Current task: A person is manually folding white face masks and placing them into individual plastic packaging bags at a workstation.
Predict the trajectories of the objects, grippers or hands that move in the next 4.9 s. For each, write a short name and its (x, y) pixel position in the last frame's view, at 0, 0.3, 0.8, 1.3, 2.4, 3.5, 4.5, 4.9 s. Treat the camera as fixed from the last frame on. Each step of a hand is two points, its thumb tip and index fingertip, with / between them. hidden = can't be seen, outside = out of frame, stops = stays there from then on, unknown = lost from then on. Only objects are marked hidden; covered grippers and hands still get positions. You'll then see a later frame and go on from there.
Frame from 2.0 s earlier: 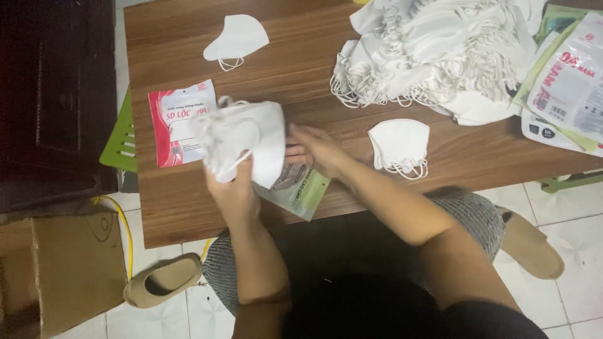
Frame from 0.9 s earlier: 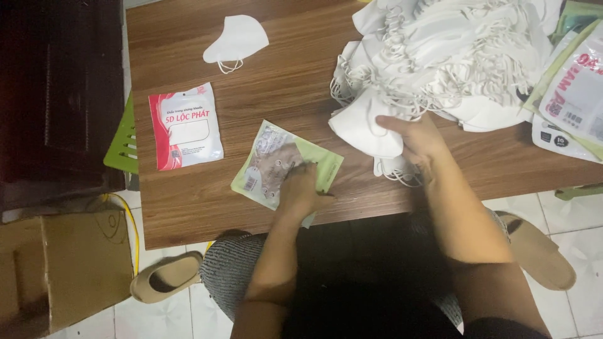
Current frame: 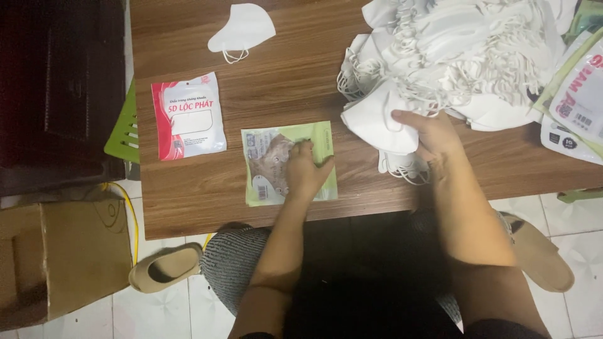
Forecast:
stack of white face masks: (384, 117) (369, 137) (333, 158) (328, 158) (318, 162) (321, 175) (263, 117) (253, 111)
green plastic mask bag: (287, 163) (284, 164) (285, 163) (283, 164) (298, 150) (326, 154) (259, 107) (253, 105)
left hand: (329, 158)/(310, 146) (316, 157)/(312, 150) (325, 154)/(313, 142) (297, 153)/(295, 153) (333, 160)/(329, 156) (285, 146)/(295, 148) (241, 152)/(220, 145) (250, 152)/(234, 142)
right hand: (397, 118)/(403, 95) (375, 140)/(377, 116) (336, 158)/(330, 149) (334, 156)/(337, 143) (324, 160)/(321, 155) (365, 141)/(387, 93) (275, 112)/(286, 104) (335, 97)/(335, 87)

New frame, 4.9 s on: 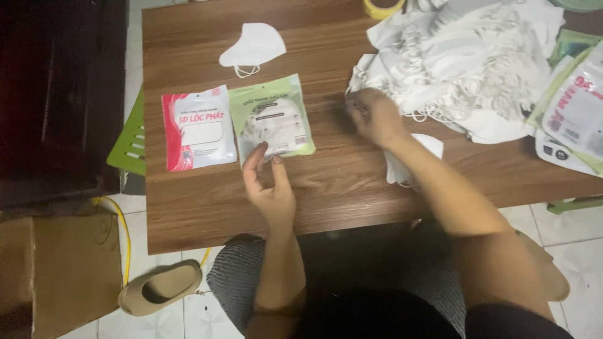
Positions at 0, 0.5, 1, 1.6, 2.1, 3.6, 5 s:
bunch of white face masks: hidden hidden (450, 3) (416, 125) (408, 143) (411, 162) (449, 127)
left hand: (277, 156)/(263, 146) (307, 147)/(300, 133) (297, 136)/(297, 129) (305, 135)/(306, 130) (311, 136)/(310, 131) (320, 145)/(320, 139) (332, 155)/(333, 155)
right hand: (352, 110)/(351, 100) (426, 48)/outside (466, 14)/outside (433, 136)/(434, 131) (415, 149)/(419, 124) (403, 150)/(400, 142) (414, 131)/(416, 113)

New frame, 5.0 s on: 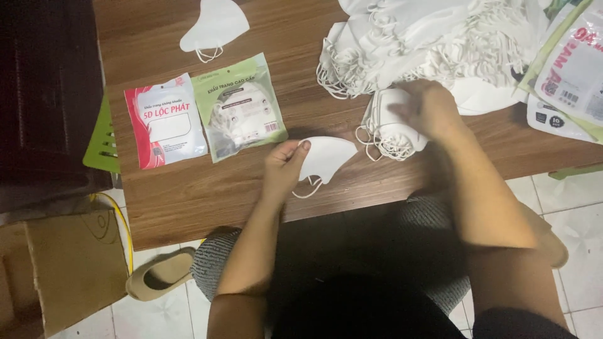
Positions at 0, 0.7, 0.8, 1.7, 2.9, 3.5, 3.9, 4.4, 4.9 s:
white face mask: (325, 158) (321, 153) (318, 148) (323, 163) (331, 156) (328, 153) (328, 152) (327, 160) (331, 160)
white face mask: hidden (397, 128) (384, 136) (343, 169) (332, 155) (329, 152) (329, 152) hidden hidden
white face mask: hidden hidden hidden hidden (398, 127) (400, 130) (365, 165) (345, 166) (346, 167)
left hand: (307, 145)/(309, 144) (302, 143)/(305, 141) (300, 144)/(302, 141) (319, 156)/(323, 151) (316, 150)/(320, 148) (313, 149)/(317, 145) (316, 150)/(318, 145) (321, 152)/(326, 149) (335, 165)/(329, 151)
right hand: (397, 109)/(399, 87) (398, 111)/(396, 102) (386, 124)/(385, 116) (336, 157)/(337, 151) (400, 118)/(403, 101) (398, 121)/(402, 105) (361, 159)/(356, 154) (338, 160)/(339, 154) (336, 161)/(337, 154)

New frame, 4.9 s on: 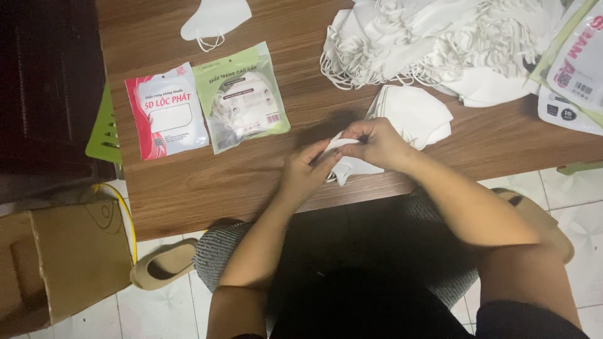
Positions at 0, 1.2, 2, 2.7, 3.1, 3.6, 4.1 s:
white face mask: (351, 160) (336, 149) (337, 148) (336, 148) (336, 149) (329, 144) hidden
white face mask: hidden (404, 118) (408, 121) (408, 120) (408, 121) (379, 145) (346, 161)
left hand: (338, 157)/(333, 143) (316, 143)/(319, 137) (319, 143)/(320, 138) (317, 143)/(319, 137) (317, 144)/(320, 139) (313, 136)/(315, 131) (317, 138)/(324, 135)
right hand: (340, 153)/(341, 146) (403, 112)/(411, 96) (405, 112)/(411, 91) (404, 110)/(406, 90) (406, 111)/(410, 88) (376, 132)/(375, 122) (342, 144)/(342, 139)

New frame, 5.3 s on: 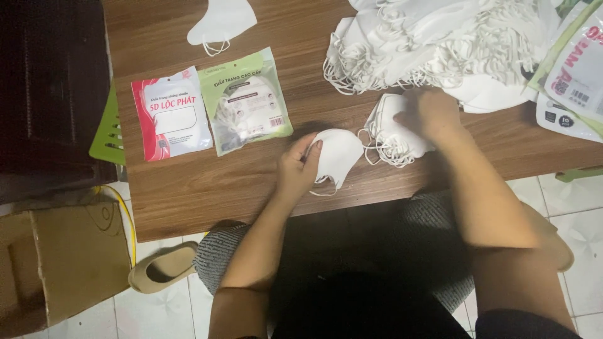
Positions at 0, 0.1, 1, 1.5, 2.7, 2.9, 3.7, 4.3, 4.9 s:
white face mask: (403, 125) (403, 125) (346, 167) (344, 163) (335, 146) (336, 146) (324, 146) hidden hidden
white face mask: hidden hidden hidden hidden (402, 123) (402, 121) (384, 151) (340, 147) (343, 149)
left hand: (317, 146)/(318, 137) (317, 145)/(318, 137) (319, 143)/(320, 137) (318, 144)/(325, 140) (317, 148)/(325, 137) (319, 148)/(325, 136) (314, 139)/(314, 133) (321, 133)/(321, 131) (319, 133)/(319, 132)
right hand: (400, 118)/(405, 99) (402, 117)/(407, 99) (342, 149)/(342, 142) (342, 146)/(342, 140) (397, 118)/(406, 90) (396, 117)/(406, 97) (378, 134)/(378, 127) (387, 107)/(388, 99) (398, 123)/(406, 83)

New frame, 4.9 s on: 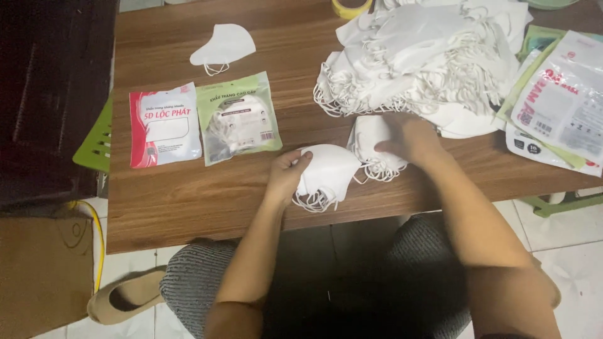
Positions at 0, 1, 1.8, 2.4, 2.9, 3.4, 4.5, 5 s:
white face mask: (381, 141) (354, 165) (337, 163) (330, 163) (329, 158) (319, 156) hidden hidden
white face mask: hidden hidden hidden (379, 141) (382, 141) (352, 152) (333, 159) (331, 159)
left hand: (308, 155)/(307, 155) (319, 144)/(322, 146) (318, 150)/(319, 150) (309, 148)/(309, 146) (307, 144)/(311, 142) (310, 143)/(317, 140) (314, 148)/(311, 129) (313, 153)/(318, 143)
right hand: (378, 148)/(383, 116) (358, 149)/(358, 145) (369, 138)/(369, 132) (381, 147)/(389, 121) (391, 135)/(395, 126) (360, 149)/(360, 132) (358, 139)/(363, 131) (382, 141)/(388, 119)

